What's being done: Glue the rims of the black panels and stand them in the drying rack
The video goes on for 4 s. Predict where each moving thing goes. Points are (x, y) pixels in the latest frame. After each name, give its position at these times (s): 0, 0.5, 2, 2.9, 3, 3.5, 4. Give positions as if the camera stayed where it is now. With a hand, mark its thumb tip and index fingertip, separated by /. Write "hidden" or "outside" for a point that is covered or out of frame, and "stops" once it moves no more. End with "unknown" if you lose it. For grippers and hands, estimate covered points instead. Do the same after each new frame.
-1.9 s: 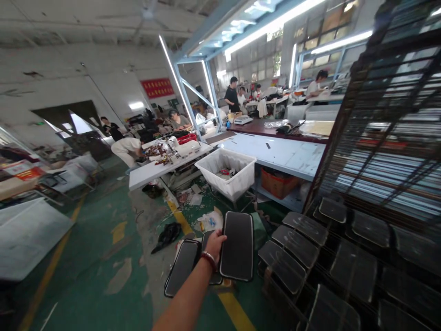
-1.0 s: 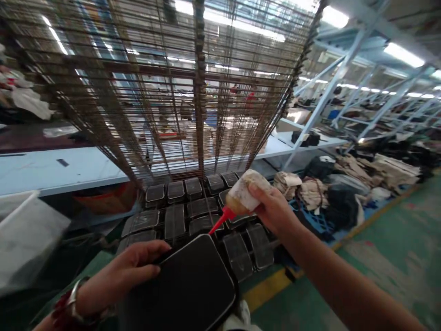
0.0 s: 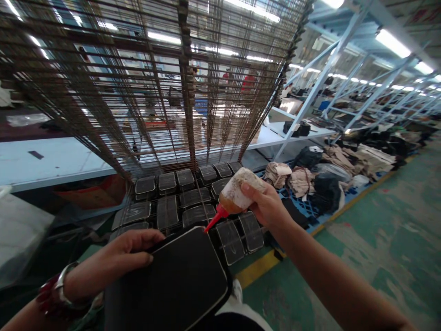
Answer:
black rounded panel with pale rim: (169, 283) (164, 284) (164, 272) (157, 251) (163, 247) (176, 235) (176, 235)
glue squeeze bottle with red nozzle: (238, 193) (245, 205) (238, 221) (229, 241) (235, 229) (238, 225) (232, 236)
left hand: (159, 260)/(171, 255) (157, 252)/(166, 242) (158, 244)/(156, 230) (137, 240)/(138, 229) (138, 245)/(136, 234) (156, 247)/(152, 239) (157, 248)/(152, 239)
right hand: (243, 185)/(241, 184) (250, 198)/(247, 195) (244, 214)/(243, 213) (234, 238)/(234, 221) (241, 225)/(241, 211) (244, 222)/(247, 212) (238, 233)/(240, 220)

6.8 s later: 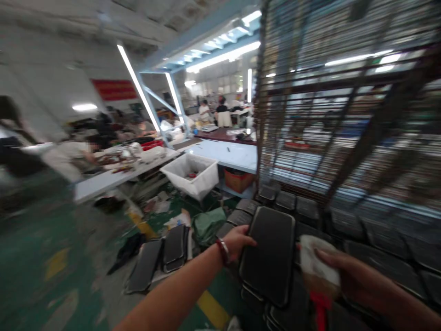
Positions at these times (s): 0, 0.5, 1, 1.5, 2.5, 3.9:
black rounded panel with pale rim: (269, 254) (293, 259) (305, 266) (308, 274) (307, 274) (366, 319)
glue squeeze bottle with red nozzle: (319, 269) outside outside outside outside outside
left hand: (262, 250)/(265, 236) (284, 252)/(289, 241) (297, 257)/(301, 246) (305, 265)/(307, 255) (306, 264)/(308, 255) (351, 297)/(355, 288)
right hand: (316, 255)/(308, 251) outside outside outside outside outside

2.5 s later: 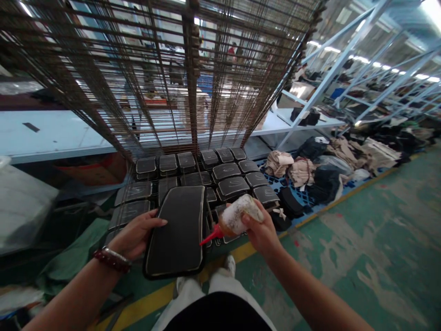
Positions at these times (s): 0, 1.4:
black rounded panel with pale rim: (176, 231) (214, 222)
glue squeeze bottle with red nozzle: (238, 216) (247, 190)
left hand: (172, 224)/(174, 214) (205, 218)/(207, 208)
right hand: (243, 215)/(242, 201) (251, 188)/(254, 183)

